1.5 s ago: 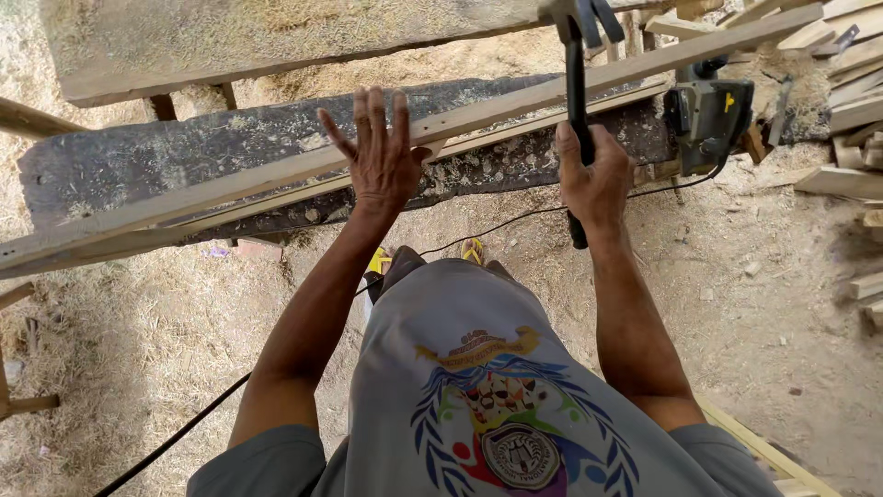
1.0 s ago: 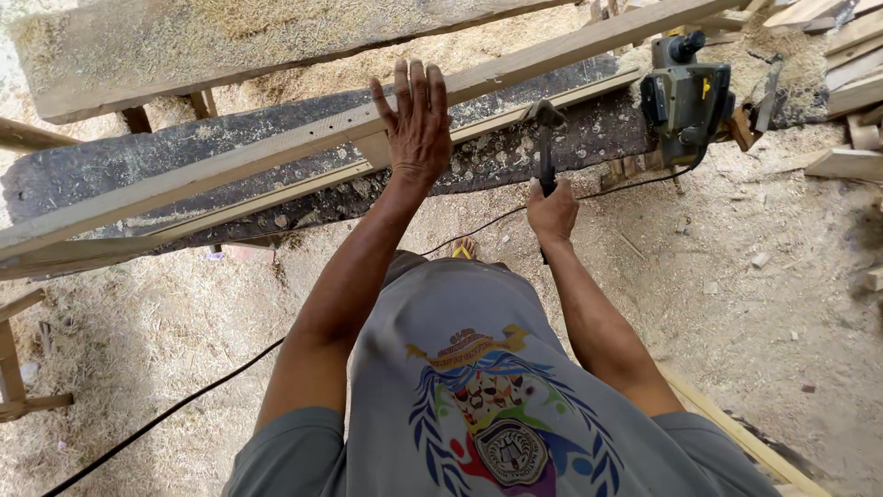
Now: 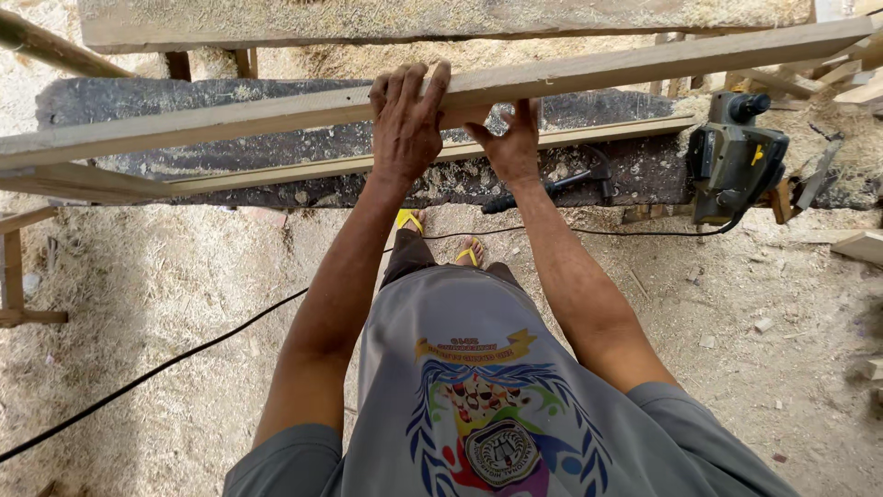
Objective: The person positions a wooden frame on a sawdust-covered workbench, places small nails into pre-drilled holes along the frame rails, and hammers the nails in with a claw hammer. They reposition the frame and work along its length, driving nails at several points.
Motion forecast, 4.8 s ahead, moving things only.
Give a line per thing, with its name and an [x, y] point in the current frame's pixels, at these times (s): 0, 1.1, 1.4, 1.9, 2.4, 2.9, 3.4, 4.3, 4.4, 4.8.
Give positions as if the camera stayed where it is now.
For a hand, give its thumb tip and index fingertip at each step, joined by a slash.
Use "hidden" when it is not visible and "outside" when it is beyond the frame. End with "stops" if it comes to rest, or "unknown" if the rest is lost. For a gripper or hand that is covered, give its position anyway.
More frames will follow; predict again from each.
long wooden frame: [435, 121] [337, 102] [326, 132] [322, 164] [345, 228] [488, 359] [507, 382] [539, 322] [531, 324] [421, 243]
small reddish plywood square: [469, 116] [426, 70] [396, 92] [366, 135] [436, 273] [580, 491] [595, 482] [579, 426] [564, 421] [493, 362]
left hand: [436, 105]/[447, 59] [323, 124]/[276, 106] [310, 146]/[338, 172] [334, 121]/[353, 129] [397, 177]/[408, 167] [469, 290]/[427, 258] [458, 288]/[431, 263] unknown
right hand: [457, 116]/[506, 66] [325, 97]/[356, 39] [326, 135]/[335, 119] [301, 163]/[308, 154] [338, 270]/[351, 264] [521, 435]/[541, 418] [579, 421]/[611, 409] [605, 383]/[614, 375] [594, 371]/[600, 368] [508, 283]/[504, 300]

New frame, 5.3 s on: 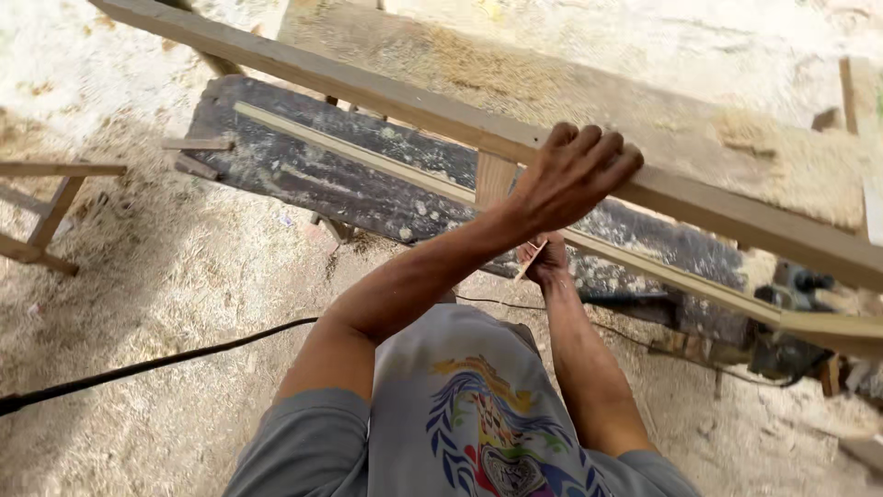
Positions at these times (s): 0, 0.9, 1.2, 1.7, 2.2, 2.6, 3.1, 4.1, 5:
long wooden frame: [494, 177] [452, 157] [454, 160] [450, 159] [444, 159] [434, 162] [437, 179] [424, 188] hidden
small reddish plywood square: [531, 260] hidden hidden hidden hidden [508, 226] [510, 221] [519, 211] hidden
left hand: [621, 169]/[626, 157] [557, 146]/[552, 142] [551, 156]/[547, 156] [538, 147]/[534, 149] [525, 151]/[524, 146] [493, 177]/[499, 137] [493, 227]/[466, 203] [564, 348]/[543, 337] outside
right hand: [529, 214]/[535, 223] [472, 162]/[469, 173] [480, 163]/[474, 173] [483, 163]/[472, 173] [485, 154]/[471, 163] [508, 171]/[492, 179] [565, 176]/[536, 194] [625, 366]/[603, 363] outside

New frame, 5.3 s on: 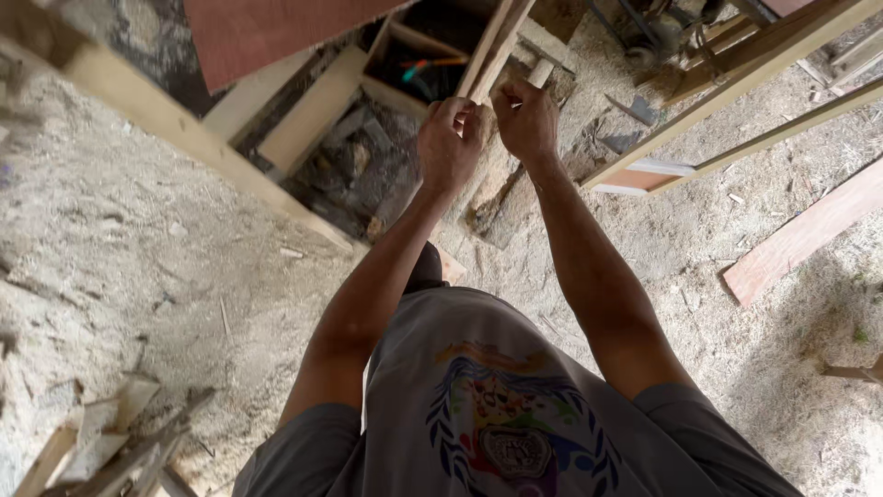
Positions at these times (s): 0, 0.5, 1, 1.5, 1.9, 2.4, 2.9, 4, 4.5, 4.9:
small metal nail: hidden hidden hidden hidden hidden outside [302, 184] outside outside outside
left hand: [476, 113]/[470, 114] [481, 18]/outside outside outside outside outside [310, 182]/[305, 175] outside outside outside
right hand: [496, 85]/[494, 96] outside outside outside outside outside [352, 169]/[356, 172] outside outside outside

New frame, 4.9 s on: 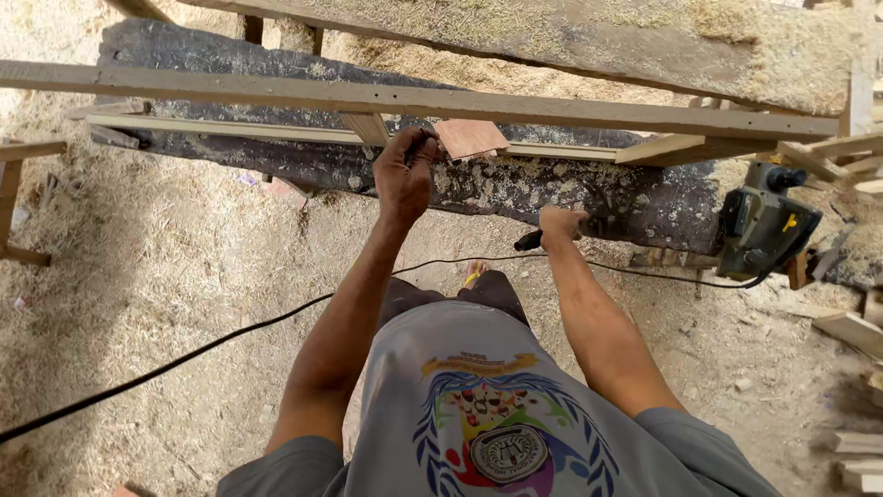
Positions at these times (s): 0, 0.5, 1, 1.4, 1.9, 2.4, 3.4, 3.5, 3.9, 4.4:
long wooden frame: [367, 124] [367, 124] [367, 124] [350, 113] [379, 115] [382, 116] [369, 113] [369, 117] stops
black claw hammer: [568, 226] [423, 225] [413, 178] [372, 158] stops
small reddish plywood square: [470, 138] [470, 138] [470, 138] [474, 137] [434, 123] [425, 113] [400, 108] stops
small metal nail: [429, 135] [358, 138] [343, 86] [329, 39] hidden hidden hidden hidden hidden hidden
left hand: [431, 139]/[435, 138] [362, 148]/[358, 125] [368, 156]/[380, 151] [342, 110]/[343, 71] [372, 95]/[359, 82] [375, 95]/[358, 80] [361, 98]/[342, 79] [359, 96]/[341, 79] [361, 88]/[346, 79] [371, 103]/[358, 88]
right hand: [551, 203]/[577, 205] [451, 226]/[478, 204] [468, 190]/[464, 161] [474, 123]/[473, 131] [437, 119]/[434, 107] [437, 104]/[428, 90] [389, 91]/[397, 83] [386, 88]/[394, 82] [389, 87]/[400, 81] [393, 86]/[405, 76]

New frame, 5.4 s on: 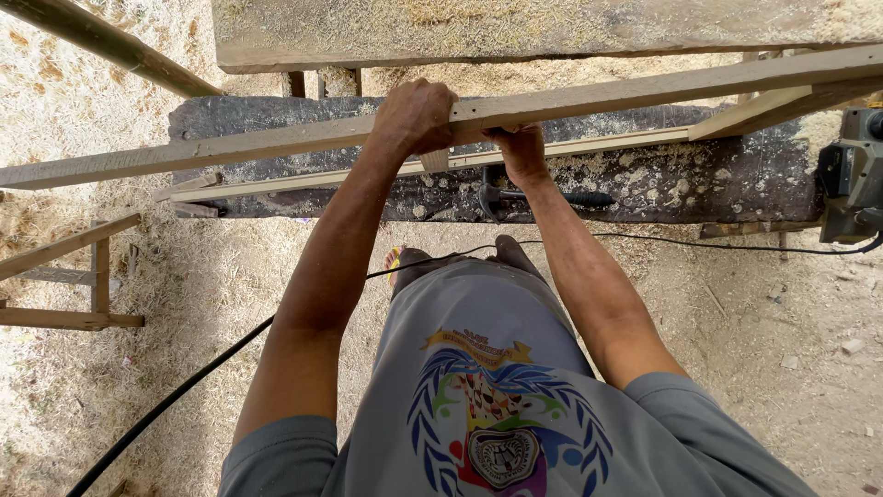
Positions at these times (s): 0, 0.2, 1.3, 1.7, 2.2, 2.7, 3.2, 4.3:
long wooden frame: [436, 144] [435, 144] [438, 142] [442, 147] [444, 142] [445, 139] [446, 138] [452, 131]
small reddish plywood square: [473, 137] [472, 135] [493, 131] [499, 133] [499, 127] [500, 128] [502, 123] [500, 117]
left hand: [448, 126]/[448, 116] [442, 128]/[441, 121] [462, 135]/[448, 118] [470, 134]/[454, 115] [462, 115]/[451, 109] [468, 126]/[458, 105] [469, 120]/[460, 104] [451, 111]/[448, 98]
right hand: [470, 120]/[478, 111] [470, 120]/[479, 108] [458, 123]/[465, 103] [466, 117]/[497, 103] [460, 114]/[499, 103] [462, 114]/[502, 102] [465, 111]/[494, 94] [478, 116]/[516, 90]

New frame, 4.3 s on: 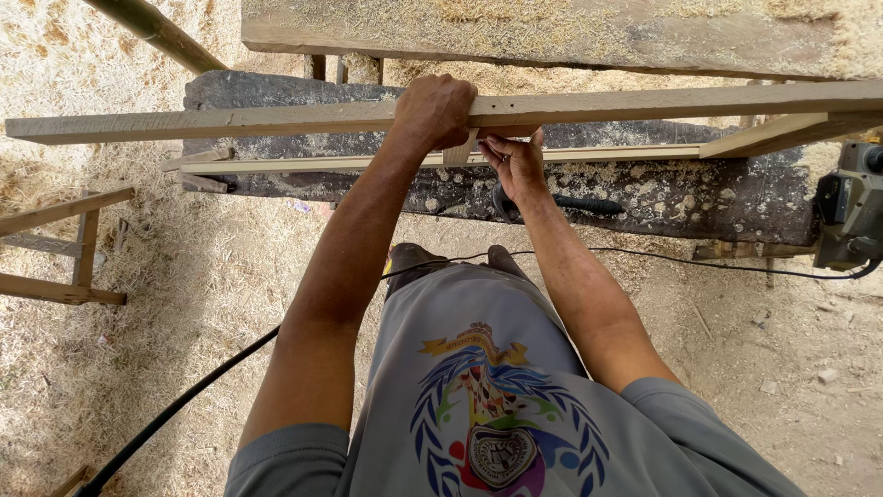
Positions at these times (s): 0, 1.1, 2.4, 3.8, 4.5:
black claw hammer: [557, 203] [531, 212] [519, 179] [688, 224] [505, 171]
small metal nail: hidden [483, 39] [485, 89] hidden hidden
left hand: [459, 122]/[458, 110] [474, 46]/[477, 51] [483, 87]/[486, 91] stops
right hand: [486, 129]/[523, 108] [534, 223]/[538, 227] [542, 151]/[539, 174] [782, 201]/[698, 182] [550, 155]/[546, 179]

